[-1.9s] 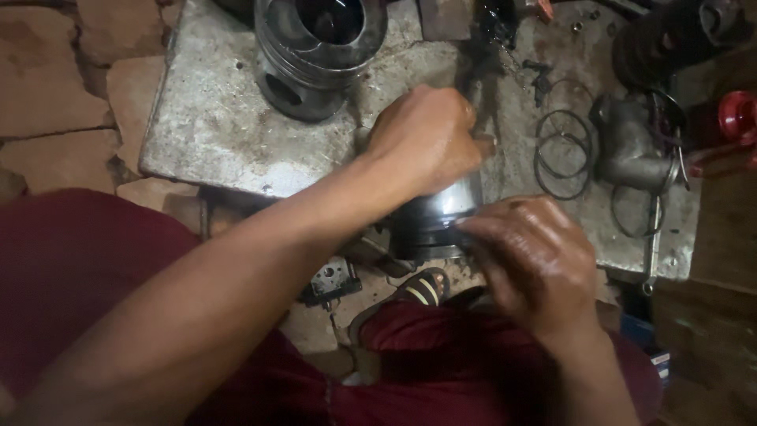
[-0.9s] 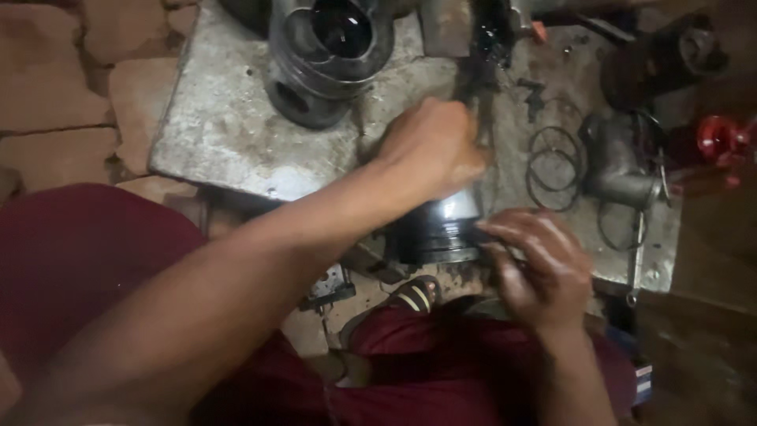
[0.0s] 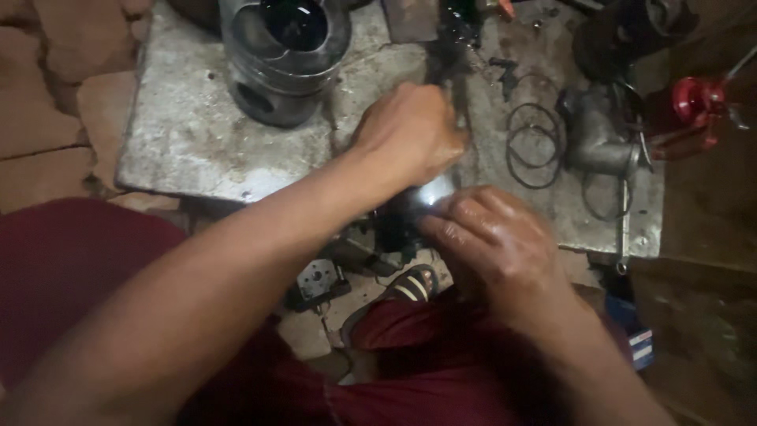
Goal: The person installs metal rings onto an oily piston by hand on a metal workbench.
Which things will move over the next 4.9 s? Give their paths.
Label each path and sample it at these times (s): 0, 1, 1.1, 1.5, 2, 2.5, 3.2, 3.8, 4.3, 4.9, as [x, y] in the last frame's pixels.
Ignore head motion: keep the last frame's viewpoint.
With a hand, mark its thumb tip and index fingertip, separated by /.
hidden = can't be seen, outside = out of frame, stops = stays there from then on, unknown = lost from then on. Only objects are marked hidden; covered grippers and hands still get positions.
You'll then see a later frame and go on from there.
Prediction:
small dark piece of sandpaper: hidden [487, 226] [495, 224] [475, 227] [462, 229] [448, 232] [467, 223] hidden hidden hidden
left hand: [461, 135]/[444, 129] [471, 146]/[443, 151] [464, 148]/[437, 160] [452, 139]/[427, 150] [456, 149]/[433, 149] [458, 151]/[435, 153] [457, 141]/[434, 143] [458, 148]/[438, 139] [449, 148]/[425, 152] [457, 163]/[424, 146]
right hand: [450, 242]/[436, 227] [491, 237]/[491, 221] [495, 230]/[497, 214] [483, 238]/[477, 220] [455, 246]/[439, 234] [456, 236]/[439, 218] [476, 227]/[465, 205] [447, 258]/[423, 236] [436, 249]/[415, 232] [480, 233]/[457, 213]

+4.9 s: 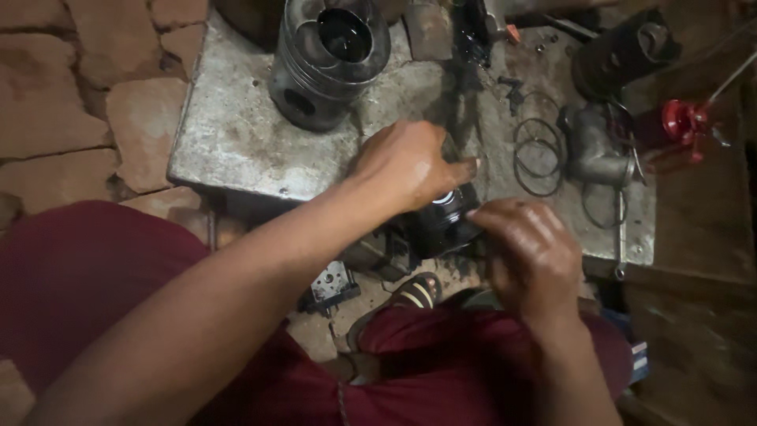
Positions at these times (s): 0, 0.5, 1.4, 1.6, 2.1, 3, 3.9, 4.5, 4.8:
left hand: [471, 171]/[439, 156] [466, 176]/[435, 160] [472, 167]/[434, 171] [473, 168]/[434, 169] [475, 172]/[438, 167] [476, 173]/[437, 177] [482, 167]/[438, 166] [471, 170]/[441, 160] [471, 169]/[438, 169]
right hand: [493, 234]/[474, 215] [492, 250]/[478, 225] [479, 239]/[466, 222] [507, 209]/[496, 190] [502, 227]/[495, 208] [465, 234]/[440, 220] [486, 233]/[469, 209] [499, 214]/[483, 198] [465, 230]/[446, 216]

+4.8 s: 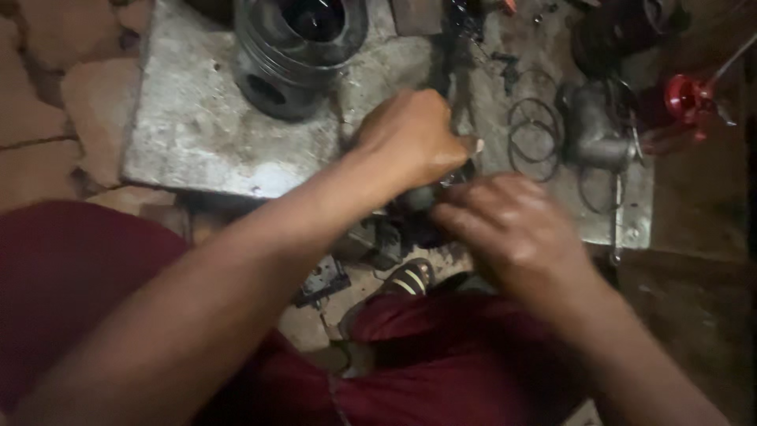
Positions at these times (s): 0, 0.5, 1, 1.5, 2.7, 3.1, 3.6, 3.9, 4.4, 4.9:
oily dark metal piston: [429, 189] [434, 192] [434, 190] [434, 199] [423, 202] [433, 204] [427, 203] [429, 201] [435, 212] [427, 194]
small dark piece of sandpaper: hidden hidden [486, 193] [498, 196] hidden [539, 192] [474, 189] [498, 192] [538, 197] [560, 168]
left hand: [471, 151]/[434, 152] [470, 150]/[436, 149] [472, 149]/[441, 146] [476, 158]/[437, 137] [478, 159]/[439, 135] [472, 165]/[430, 149] [446, 133]/[405, 166] [457, 134]/[406, 161] [452, 162]/[401, 179] [430, 172]/[414, 167]
right hand: [465, 221]/[443, 207] [482, 209]/[469, 198] [489, 220]/[489, 188] [500, 191]/[490, 179] [478, 227]/[471, 206] [544, 191]/[548, 173] [483, 211]/[486, 183] [475, 216]/[472, 189] [536, 208]/[566, 175] [542, 211]/[569, 141]

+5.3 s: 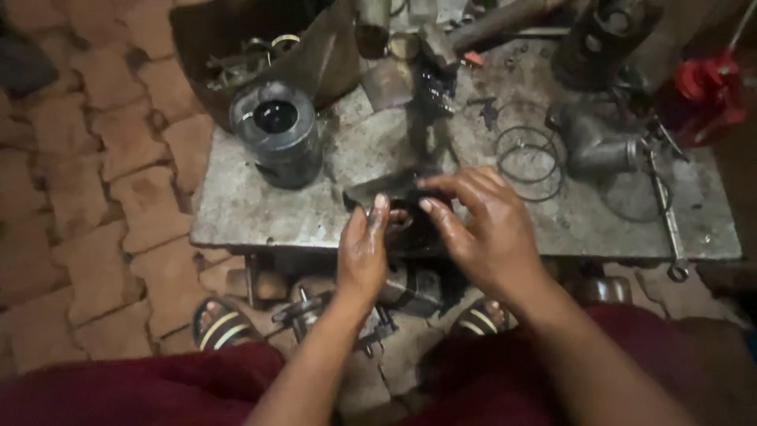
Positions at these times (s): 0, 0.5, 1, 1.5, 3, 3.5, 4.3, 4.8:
small dark piece of sandpaper: [431, 195] [416, 183] hidden hidden hidden hidden hidden hidden
left hand: [381, 200]/[393, 208] [411, 217]/[389, 233] [410, 229]/[402, 222] [408, 240]/[386, 245] [395, 246]/[393, 228] [396, 239]/[376, 238] [400, 220]/[394, 204] [374, 218]/[368, 178]
right hand: [429, 208]/[428, 181] [421, 191]/[418, 163] [419, 197]/[404, 175] [404, 206]/[391, 181] [377, 205]/[370, 179] [392, 217]/[384, 182] [419, 229]/[415, 192] [438, 205]/[438, 186]

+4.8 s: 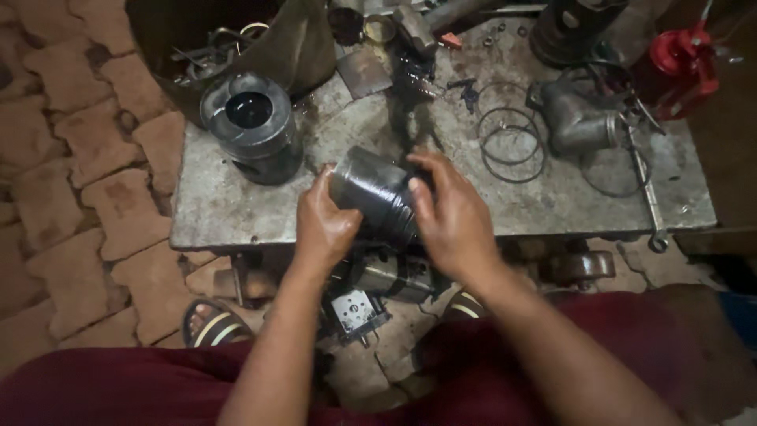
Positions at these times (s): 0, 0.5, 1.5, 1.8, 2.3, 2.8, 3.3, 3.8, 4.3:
small dark piece of sandpaper: hidden hidden hidden hidden hidden hidden [405, 223] [410, 213] [405, 204]
left hand: [354, 203]/[345, 162] [351, 198]/[341, 161] [351, 189]/[338, 153] [352, 179]/[349, 161] [361, 175]/[360, 158] [364, 169]/[359, 157] [368, 175]/[360, 159] stops
right hand: [418, 185]/[418, 165] [383, 224]/[393, 199] [387, 228]/[411, 180] [356, 261]/[361, 206] [374, 249]/[380, 192] [371, 243]/[390, 181] [367, 250]/[395, 167] [403, 194]/[395, 179] [390, 185]/[389, 171]

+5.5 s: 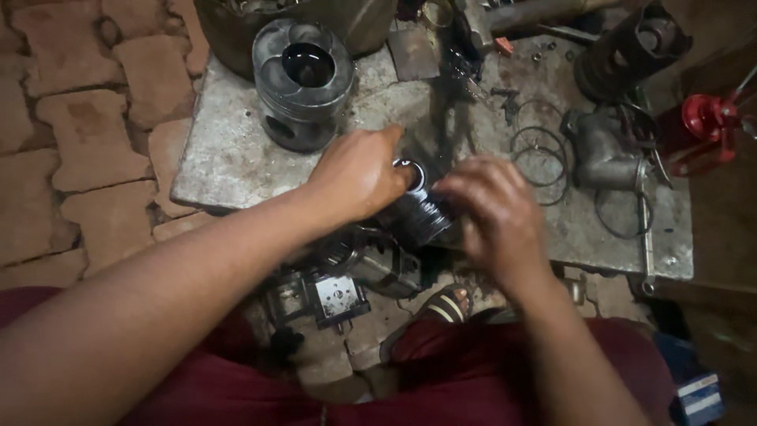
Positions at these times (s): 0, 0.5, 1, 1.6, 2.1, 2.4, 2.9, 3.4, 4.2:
oily dark metal piston: [408, 192] [409, 190] [413, 189] [426, 198] [405, 200] [405, 202] [404, 200] [408, 204] [414, 201]
small dark piece of sandpaper: [451, 211] hidden hidden [475, 211] hidden hidden hidden hidden [465, 212]
left hand: [408, 172]/[392, 150] [409, 170]/[394, 147] [415, 168]/[397, 149] [419, 166]/[394, 159] [418, 158]/[395, 155] [422, 155]/[399, 156] [420, 157]/[398, 153] [425, 155]/[404, 155] [436, 147]/[404, 151]
right hand: [473, 208]/[442, 180] [464, 215]/[440, 200] [448, 221]/[433, 206] [490, 204]/[469, 178] [461, 228]/[438, 210] [461, 210]/[439, 192] [455, 229]/[430, 212] [458, 218]/[437, 201] [473, 209]/[449, 186]

